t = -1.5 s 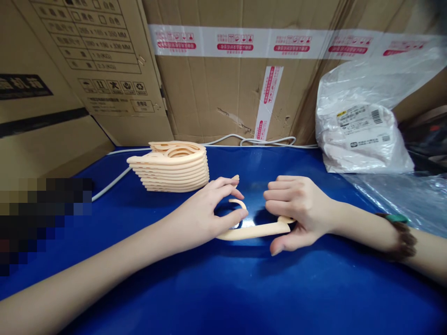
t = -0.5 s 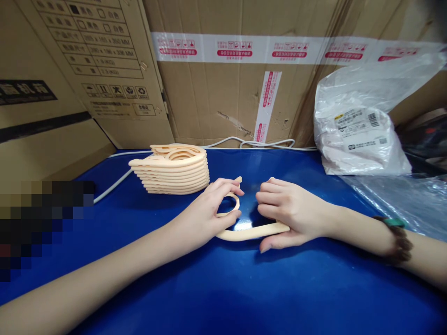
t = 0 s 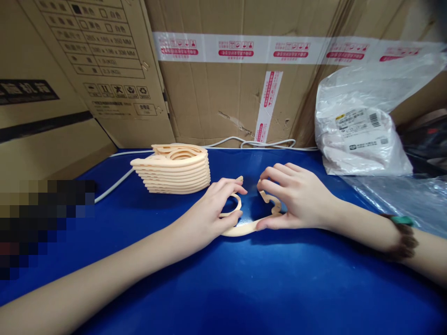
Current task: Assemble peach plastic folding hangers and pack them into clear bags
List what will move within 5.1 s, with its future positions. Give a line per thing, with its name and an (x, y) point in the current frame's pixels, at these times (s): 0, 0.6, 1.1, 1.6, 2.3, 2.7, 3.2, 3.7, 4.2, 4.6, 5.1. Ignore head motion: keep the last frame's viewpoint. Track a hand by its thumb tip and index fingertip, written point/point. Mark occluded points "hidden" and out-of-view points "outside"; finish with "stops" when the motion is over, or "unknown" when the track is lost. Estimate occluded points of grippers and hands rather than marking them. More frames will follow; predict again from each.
peach folding hanger: (242, 216) (243, 227) (241, 230) (242, 215) (241, 210) (253, 205) (250, 206) (248, 212) (226, 159) (172, 142) (173, 146)
left hand: (240, 210)/(249, 198) (242, 208)/(245, 197) (240, 204)/(246, 194) (244, 206)/(246, 194) (232, 197)/(245, 194) (230, 203)/(243, 188) (252, 223)/(243, 186) (254, 236)/(251, 192) (228, 188)/(230, 124) (176, 150)/(178, 115) (176, 154)/(180, 121)
right hand: (256, 232)/(261, 195) (252, 269)/(262, 232) (256, 270)/(257, 247) (262, 240)/(258, 224) (264, 216)/(257, 195) (263, 192)/(258, 190) (258, 233)/(247, 195) (262, 222)/(248, 196) (256, 204)/(249, 196) stops

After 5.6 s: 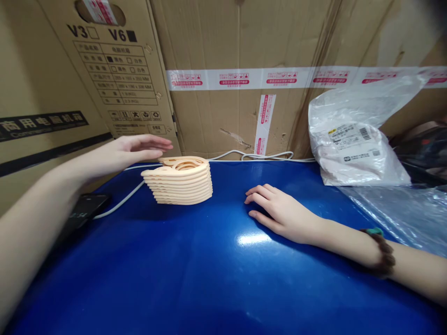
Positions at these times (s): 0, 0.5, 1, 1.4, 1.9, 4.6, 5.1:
clear plastic bag: (403, 213) (403, 213) (403, 213) (403, 213) (403, 213) (415, 225) (308, 230)
left hand: (169, 151)/(173, 146) (170, 156)/(172, 158) (164, 157)/(166, 153) (168, 159)/(167, 154) (156, 135)/(167, 129) (246, 243)/(250, 216) (227, 202)/(233, 178)
right hand: (251, 213)/(247, 208) (251, 213)/(246, 208) (251, 213)/(247, 208) (251, 212)/(247, 207) (250, 213)/(246, 208) (377, 192)/(373, 196) (253, 191)/(256, 192)

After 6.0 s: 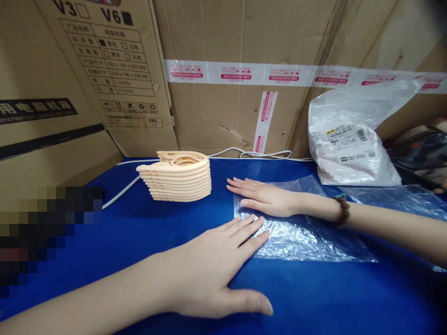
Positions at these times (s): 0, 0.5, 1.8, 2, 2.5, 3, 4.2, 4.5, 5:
peach folding hanger: (177, 161) (177, 161) (177, 161) (177, 161) (176, 158) (260, 212) (277, 227) (275, 229) (287, 231)
clear plastic bag: (297, 226) (274, 232) (275, 228) stops
left hand: (277, 316)/(270, 234) (238, 247)/(249, 235) (218, 202)/(227, 161) (176, 166)/(172, 131) (168, 168)/(171, 141) (255, 241)/(252, 176) (255, 247)/(260, 204) (251, 246)/(260, 205) (265, 263)/(266, 198)
right hand: (241, 206)/(225, 188) (267, 240)/(251, 202) (299, 207)/(287, 184) (297, 210)/(285, 187) (297, 212)/(283, 190) (307, 215)/(288, 190) (298, 216)/(287, 198) (301, 225)/(284, 196) (305, 260)/(287, 199)

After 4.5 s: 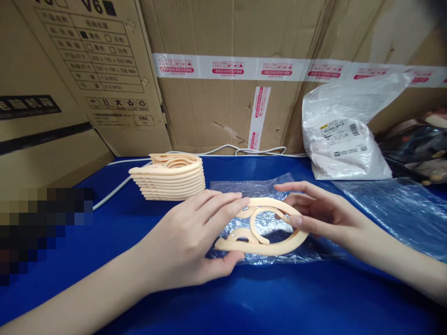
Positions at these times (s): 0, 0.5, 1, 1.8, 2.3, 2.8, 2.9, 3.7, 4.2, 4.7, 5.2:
peach folding hanger: (264, 226) (276, 228) (321, 189) (307, 198) (308, 190) (294, 196) (289, 197) (249, 201) (241, 200) (239, 200) (237, 198)
left hand: (239, 244)/(247, 202) (253, 261)/(253, 195) (239, 250)/(247, 212) (238, 257)/(255, 231) (237, 258)/(261, 236) (238, 259)/(259, 238) (237, 259)/(260, 237) (222, 262)/(264, 255) (236, 258)/(255, 237) (235, 259)/(255, 237) (231, 250)/(254, 233)
right hand: (289, 222)/(273, 192) (293, 256)/(275, 195) (324, 196)/(312, 167) (315, 211)/(299, 176) (315, 201)/(301, 169) (302, 212)/(290, 176) (298, 215)/(288, 177) (274, 206)/(267, 184) (266, 204)/(261, 183) (264, 204)/(260, 185) (269, 207)/(261, 185)

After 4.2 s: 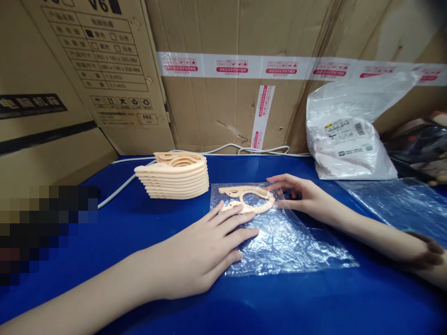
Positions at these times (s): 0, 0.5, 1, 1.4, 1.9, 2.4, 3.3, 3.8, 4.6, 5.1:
peach folding hanger: (174, 162) (174, 162) (174, 162) (174, 162) (180, 162) (179, 164) (261, 224) (260, 221) (332, 183) (291, 228)
clear plastic bag: (275, 231) (275, 230) (274, 227) (268, 225) (270, 223) (277, 223) (277, 223) (277, 223) (271, 223) (269, 223)
left hand: (244, 255)/(262, 235) (243, 256)/(262, 235) (239, 248)/(261, 231) (230, 218)/(248, 194) (192, 178)/(184, 150) (190, 176)/(182, 151) (259, 260)/(254, 191) (254, 254)/(250, 190) (228, 260)/(235, 195) (228, 260)/(237, 202)
right hand: (272, 203)/(266, 182) (271, 203)/(266, 184) (275, 206)/(266, 184) (280, 198)/(274, 184) (285, 193)/(280, 181) (295, 184)/(289, 174) (287, 217)/(276, 195) (287, 210)/(275, 194) (332, 189)/(321, 166) (312, 243)/(282, 201)

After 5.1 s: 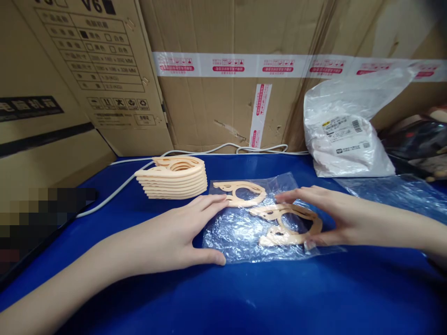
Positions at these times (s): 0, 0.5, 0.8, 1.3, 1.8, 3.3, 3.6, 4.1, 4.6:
peach folding hanger: (288, 226) (255, 228) (248, 227) stops
peach folding hanger: (173, 167) (173, 167) (173, 167) (173, 167) (174, 167) (262, 226) (270, 233) (309, 181) (304, 198)
left hand: (224, 259)/(234, 200) (227, 247)/(226, 205) (228, 249)/(226, 206) (228, 238)/(230, 199) (179, 180)/(175, 154) (255, 262)/(251, 195) (266, 268)/(261, 202) (237, 221)/(235, 175) (218, 211)/(234, 206)
right hand: (308, 240)/(278, 199) (288, 236)/(265, 192) (282, 229)/(264, 195) (282, 224)/(266, 191) (292, 200)/(280, 175) (290, 241)/(271, 187) (282, 259)/(261, 206) (312, 200)/(300, 156) (317, 210)/(293, 174)

